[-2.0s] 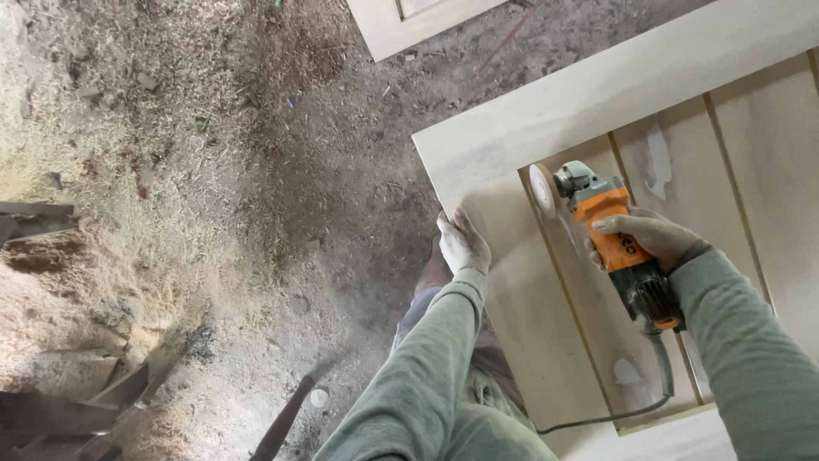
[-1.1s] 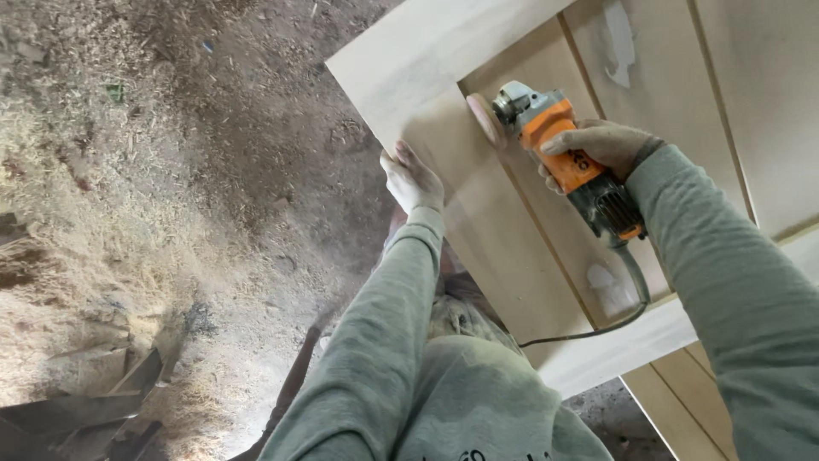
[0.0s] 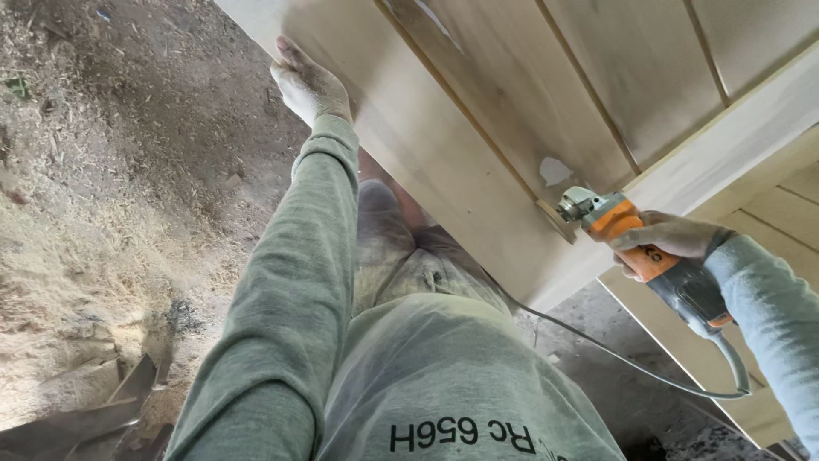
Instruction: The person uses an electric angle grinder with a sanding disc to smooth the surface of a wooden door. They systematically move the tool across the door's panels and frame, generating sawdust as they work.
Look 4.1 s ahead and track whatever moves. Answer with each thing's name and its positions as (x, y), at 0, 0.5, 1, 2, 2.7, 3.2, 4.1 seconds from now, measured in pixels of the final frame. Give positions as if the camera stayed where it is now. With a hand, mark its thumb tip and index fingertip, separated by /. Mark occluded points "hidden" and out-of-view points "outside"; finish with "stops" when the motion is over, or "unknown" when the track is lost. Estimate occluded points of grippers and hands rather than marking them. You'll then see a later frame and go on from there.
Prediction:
orange and black corded angle grinder: (639, 248) (638, 250) (547, 128) (472, 24) (608, 264) (511, 328) (242, 88)
left hand: (276, 37)/(280, 58) (278, 37)/(291, 57) (279, 42)/(286, 65) (273, 41)/(284, 69) (346, 34)/outside (409, 90)/(428, 61) outside
right hand: (614, 243)/(615, 252) (612, 243)/(617, 254) (518, 121)/(516, 117) (440, 9)/(452, 40) (581, 262)/(583, 256) (502, 319)/(516, 306) (213, 77)/(263, 94)

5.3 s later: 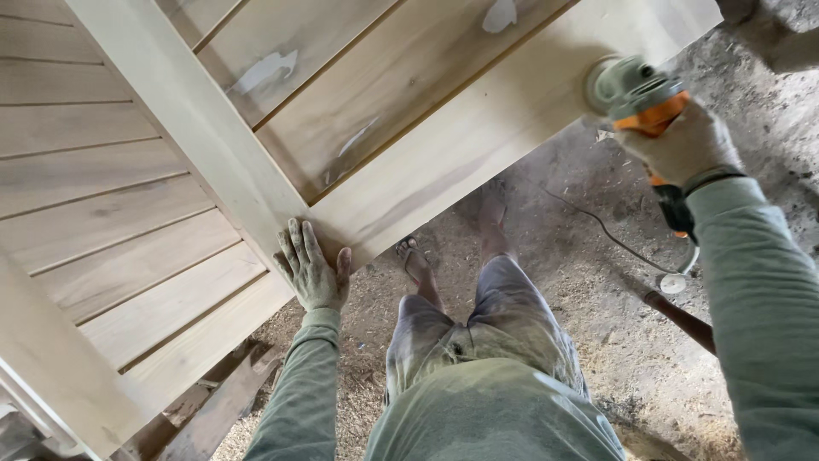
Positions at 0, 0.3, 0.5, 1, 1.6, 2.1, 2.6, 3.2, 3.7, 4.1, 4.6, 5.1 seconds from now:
orange and black corded angle grinder: (660, 138) (690, 120) (642, 140) (529, 207) (417, 267) (382, 271) (490, 209) (650, 119) (673, 82) (524, 168) (386, 242) (431, 221)
left hand: (347, 247)/(302, 222) (347, 247)/(302, 222) (348, 246)/(302, 222) (330, 254)/(300, 227) (265, 334)/(246, 315) (263, 307)/(244, 286) (358, 219)/(319, 194) (371, 211)/(332, 185) (371, 211)/(332, 185) (365, 214)/(330, 187) (245, 286)/(215, 276) (279, 260)/(245, 241)
right hand: (622, 132)/(658, 116) (663, 98)/(693, 99) (614, 128)/(642, 120) (499, 200)/(535, 182) (394, 275)/(421, 250) (369, 286)/(382, 253) (473, 229)/(495, 194) (616, 130)/(644, 97) (641, 78)/(672, 63) (496, 167)/(529, 144) (369, 253)/(389, 221) (414, 240)/(431, 207)

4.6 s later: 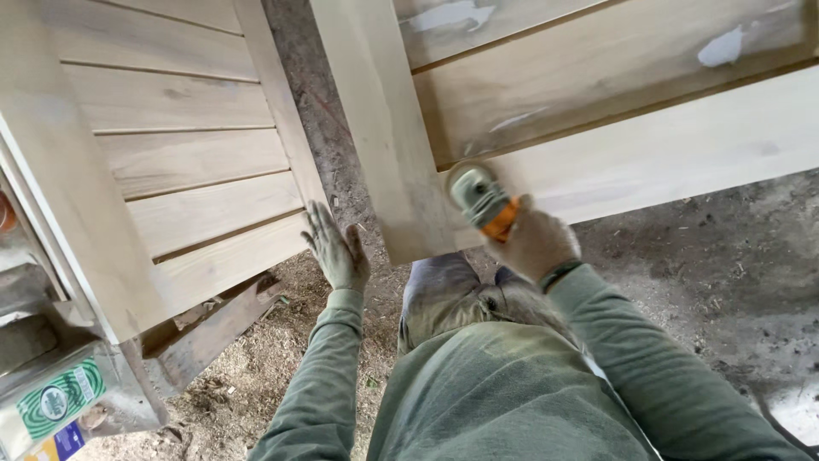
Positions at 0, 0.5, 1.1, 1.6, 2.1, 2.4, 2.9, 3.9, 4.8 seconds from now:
orange and black corded angle grinder: (511, 229) (561, 225) (724, 205) outside (729, 161) (658, 180) (526, 206) (615, 195) (720, 174)
left hand: (348, 222)/(313, 200) (392, 208)/(359, 176) (510, 188)/(493, 138) (511, 190)/(496, 140) (508, 191)/(491, 142) (480, 193)/(460, 150) (357, 245)/(325, 224) (487, 202)/(470, 155) (457, 202)/(427, 164)
right hand: (491, 234)/(520, 209) (537, 237)/(565, 211) (688, 208)/(728, 192) outside (703, 150)/(729, 140) (629, 174)/(669, 165) (508, 206)/(537, 192) (591, 208)/(625, 185) (687, 159)/(714, 148)

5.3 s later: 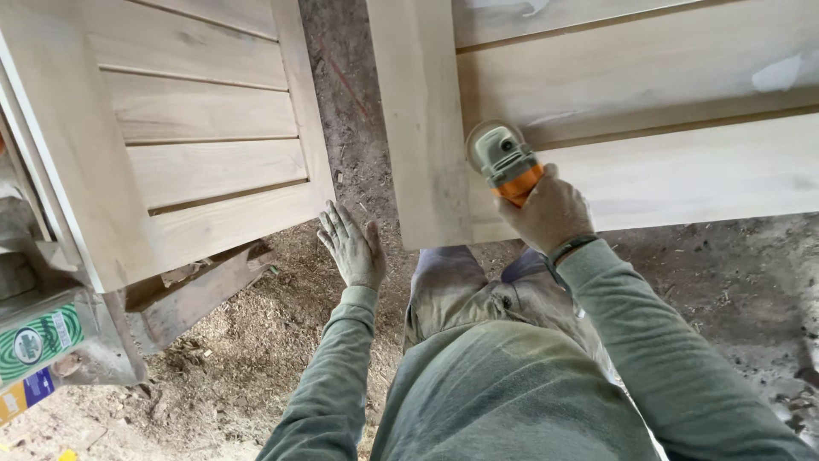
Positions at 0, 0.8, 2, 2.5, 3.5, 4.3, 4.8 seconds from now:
orange and black corded angle grinder: (527, 199) (556, 211) outside (708, 270) (455, 280) (84, 77) outside
left hand: (372, 219)/(335, 203) (364, 213)/(328, 194) (532, 217)/(534, 165) (503, 209)/(507, 163) (336, 284)/(307, 262) (115, 246)/(111, 244) outside
right hand: (506, 198)/(540, 185) (532, 224)/(562, 197) outside (687, 251)/(719, 253) (436, 296)/(462, 269) (57, 43)/(70, 25) outside

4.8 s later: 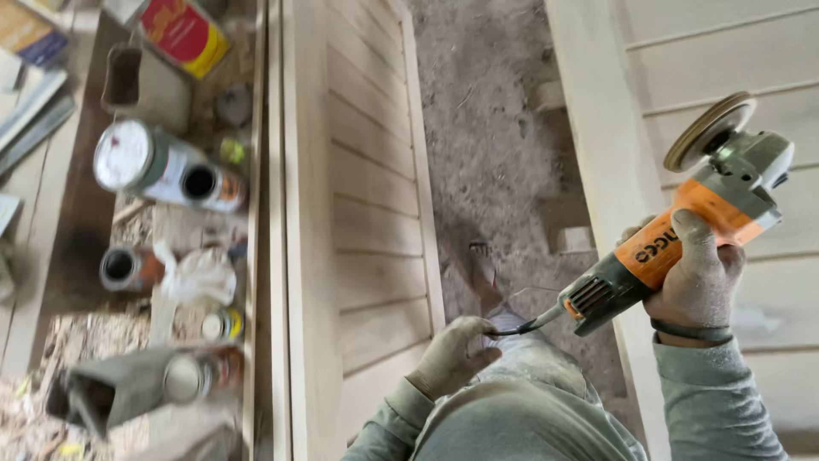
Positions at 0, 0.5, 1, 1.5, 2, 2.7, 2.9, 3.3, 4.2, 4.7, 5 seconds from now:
orange and black corded angle grinder: (665, 243) outside outside outside outside outside outside outside outside outside outside
left hand: (498, 352)/(496, 334) (452, 124)/(451, 112) outside outside outside outside outside outside outside outside outside
right hand: (680, 215)/(678, 201) outside outside outside outside outside outside outside outside outside outside

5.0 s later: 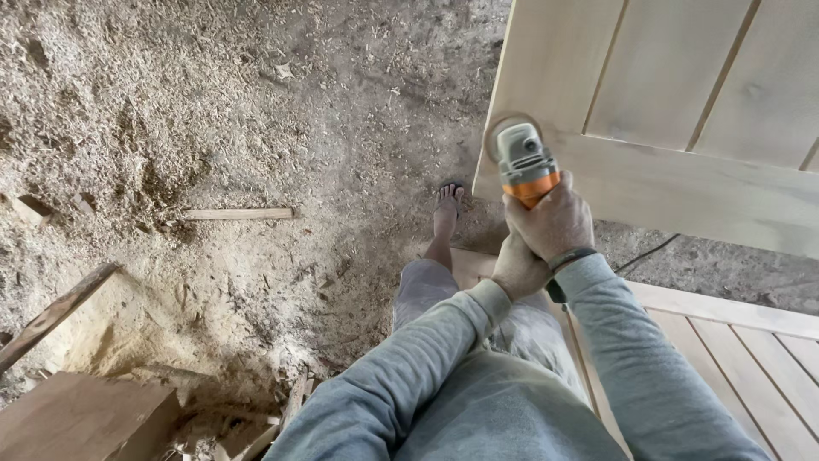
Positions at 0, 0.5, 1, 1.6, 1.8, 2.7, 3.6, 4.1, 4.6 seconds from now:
orange and black corded angle grinder: (536, 206) (542, 248) (549, 223) (550, 254) (602, 265) outside (644, 269) (552, 220) (763, 275)
left hand: (566, 252)/(556, 235) (579, 286)/(573, 272) (579, 265)/(570, 247) (582, 306)/(581, 294) (604, 309)/(601, 296) (533, 186)/(508, 121) (495, 178)/(474, 129) (437, 182)/(404, 141) (596, 165)/(593, 110)
right hand: (510, 197)/(551, 186) (521, 239)/(556, 228) (522, 212)/(562, 197) (534, 254)/(568, 237) (582, 260)/(621, 242) outside (620, 256)/(656, 253) (534, 229)/(563, 211) (727, 271)/(772, 259)

